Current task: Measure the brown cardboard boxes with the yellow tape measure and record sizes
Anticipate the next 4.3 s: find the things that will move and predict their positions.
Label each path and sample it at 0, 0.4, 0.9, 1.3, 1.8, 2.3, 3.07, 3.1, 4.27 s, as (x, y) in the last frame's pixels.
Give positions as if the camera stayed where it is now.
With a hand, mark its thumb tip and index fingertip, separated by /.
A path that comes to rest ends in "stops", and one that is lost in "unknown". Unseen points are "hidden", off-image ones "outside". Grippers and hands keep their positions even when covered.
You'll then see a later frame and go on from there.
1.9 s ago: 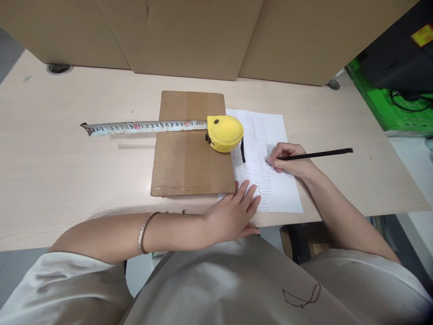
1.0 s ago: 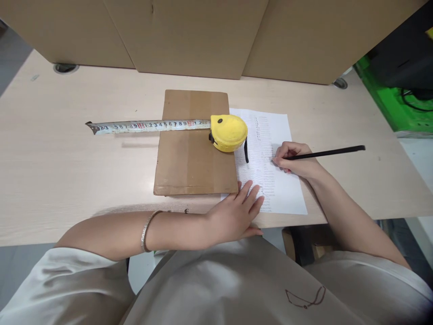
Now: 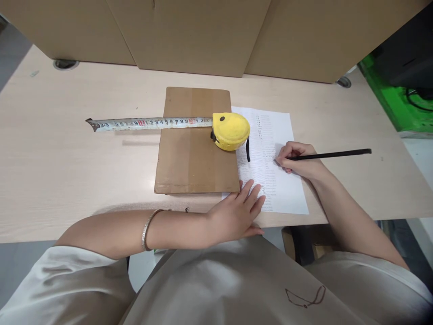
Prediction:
yellow tape measure: (231, 131) (231, 131) (231, 131) (231, 131) (231, 131) (231, 131) (231, 131) (231, 131) (248, 126)
black pen: (325, 155) (326, 156) (326, 157) (328, 157) (328, 156) (329, 156) (278, 133) (276, 133) hidden
right hand: (266, 161)/(285, 161) (267, 161)/(285, 163) (267, 162)/(286, 163) (267, 161)/(287, 162) (270, 162)/(288, 162) (270, 162)/(289, 162) (265, 147)/(283, 160) (264, 147)/(281, 160) (238, 101)/(227, 123)

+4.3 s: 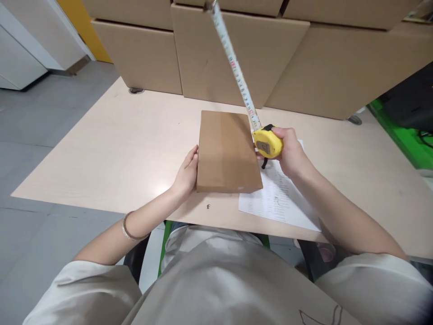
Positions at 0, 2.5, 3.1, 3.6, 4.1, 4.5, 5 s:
flat brown cardboard box: hidden (240, 146) (232, 142) (207, 147) (232, 159) stops
yellow tape measure: (268, 144) (281, 100) (267, 86) (265, 95) (222, 113) (244, 116) (277, 129)
right hand: (262, 124)/(250, 140) (260, 90)/(266, 103) (245, 71)/(260, 86) (246, 80)/(255, 93) (204, 106)/(217, 113) (229, 112)/(239, 117) (261, 122)/(268, 126)

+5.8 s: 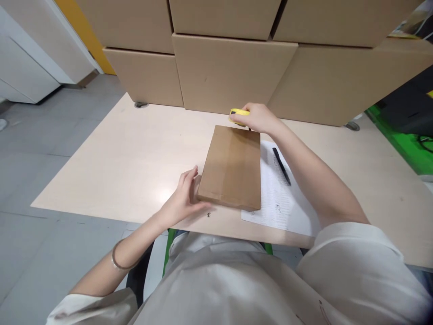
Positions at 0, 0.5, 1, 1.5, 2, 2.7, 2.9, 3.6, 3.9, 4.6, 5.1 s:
flat brown cardboard box: (233, 167) (230, 158) (228, 170) (228, 175) (229, 171) (228, 171) stops
yellow tape measure: (239, 114) (280, 126) (291, 161) (192, 141) (267, 144) (290, 151) (287, 150) (287, 151) (251, 145) (220, 152) (220, 152)
left hand: (209, 206)/(198, 164) (177, 147)/(192, 144) (201, 147)/(198, 140) (200, 155)/(195, 135) (200, 155)/(193, 129) (201, 152)/(189, 127) (201, 153)/(190, 128) (200, 153)/(188, 127) (197, 164)/(185, 131) (199, 168)/(195, 134) (199, 167)/(196, 136)
right hand: (229, 122)/(240, 122) (270, 112)/(271, 121) (274, 155)/(282, 163) (179, 137)/(190, 144) (248, 142)/(258, 149) (268, 143)/(276, 147) (266, 145)/(276, 153) (267, 143)/(278, 151) (238, 146)/(250, 146) (237, 146)/(238, 131) (279, 170)/(296, 179)

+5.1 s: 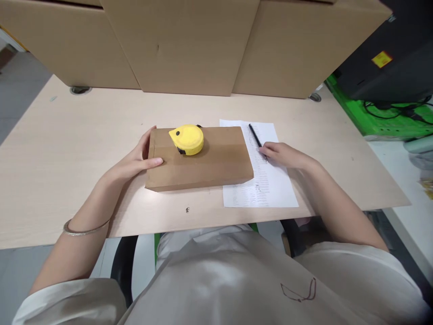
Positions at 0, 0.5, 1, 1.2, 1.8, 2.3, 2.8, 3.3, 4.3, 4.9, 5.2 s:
black pen: (258, 141) (297, 157) (299, 156) stops
right hand: (253, 150)/(269, 156) (256, 165)/(269, 164) (256, 166)/(270, 167) (257, 166)/(271, 166) (256, 166)/(271, 166) stops

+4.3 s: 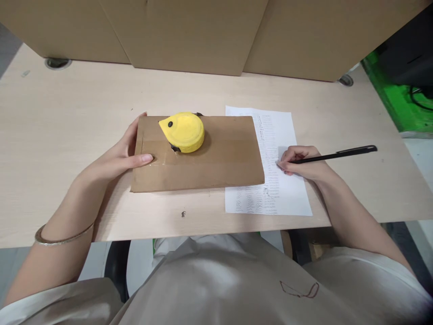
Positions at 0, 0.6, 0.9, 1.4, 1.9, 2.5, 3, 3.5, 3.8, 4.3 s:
yellow tape measure: (183, 132) (183, 132) (183, 132) (183, 132) (183, 132) (183, 132) (183, 132) (183, 132) (183, 132) (211, 121)
black pen: (328, 156) (330, 157) (330, 157) (330, 158) (331, 157) (331, 156) (334, 154) (266, 130) (263, 166) (263, 166)
left hand: (155, 159)/(147, 112) (155, 159)/(148, 112) (155, 158)/(149, 112) (156, 158)/(149, 112) (156, 158)/(147, 113) (155, 159)/(146, 112) (156, 158)/(147, 113) (157, 158)/(153, 111) (158, 158)/(156, 111) (136, 120)/(148, 116)
right hand: (270, 166)/(288, 167) (270, 165)/(287, 167) (269, 167)/(287, 167) (271, 165)/(288, 166) (273, 166)/(290, 166) (272, 165)/(290, 167) (274, 166)/(293, 167) (264, 138)/(272, 154) (251, 119)/(256, 123) (198, 135)/(202, 119)

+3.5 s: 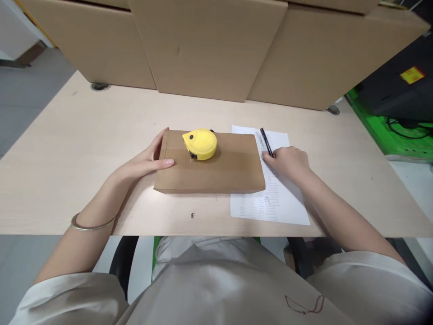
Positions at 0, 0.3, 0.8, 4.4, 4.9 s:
flat brown cardboard box: (210, 162) (210, 162) (212, 163) (211, 160) (170, 164)
yellow tape measure: (201, 144) (201, 144) (224, 135) (219, 79) (215, 103)
black pen: (267, 144) (267, 164) stops
left hand: (176, 163)/(173, 126) (177, 163)/(176, 125) (163, 132)/(169, 129) (200, 115)/(181, 76) (167, 121)/(165, 101)
right hand: (266, 152)/(273, 167) (254, 136)/(259, 140) (212, 146)/(216, 134) (195, 58)/(209, 74) unknown

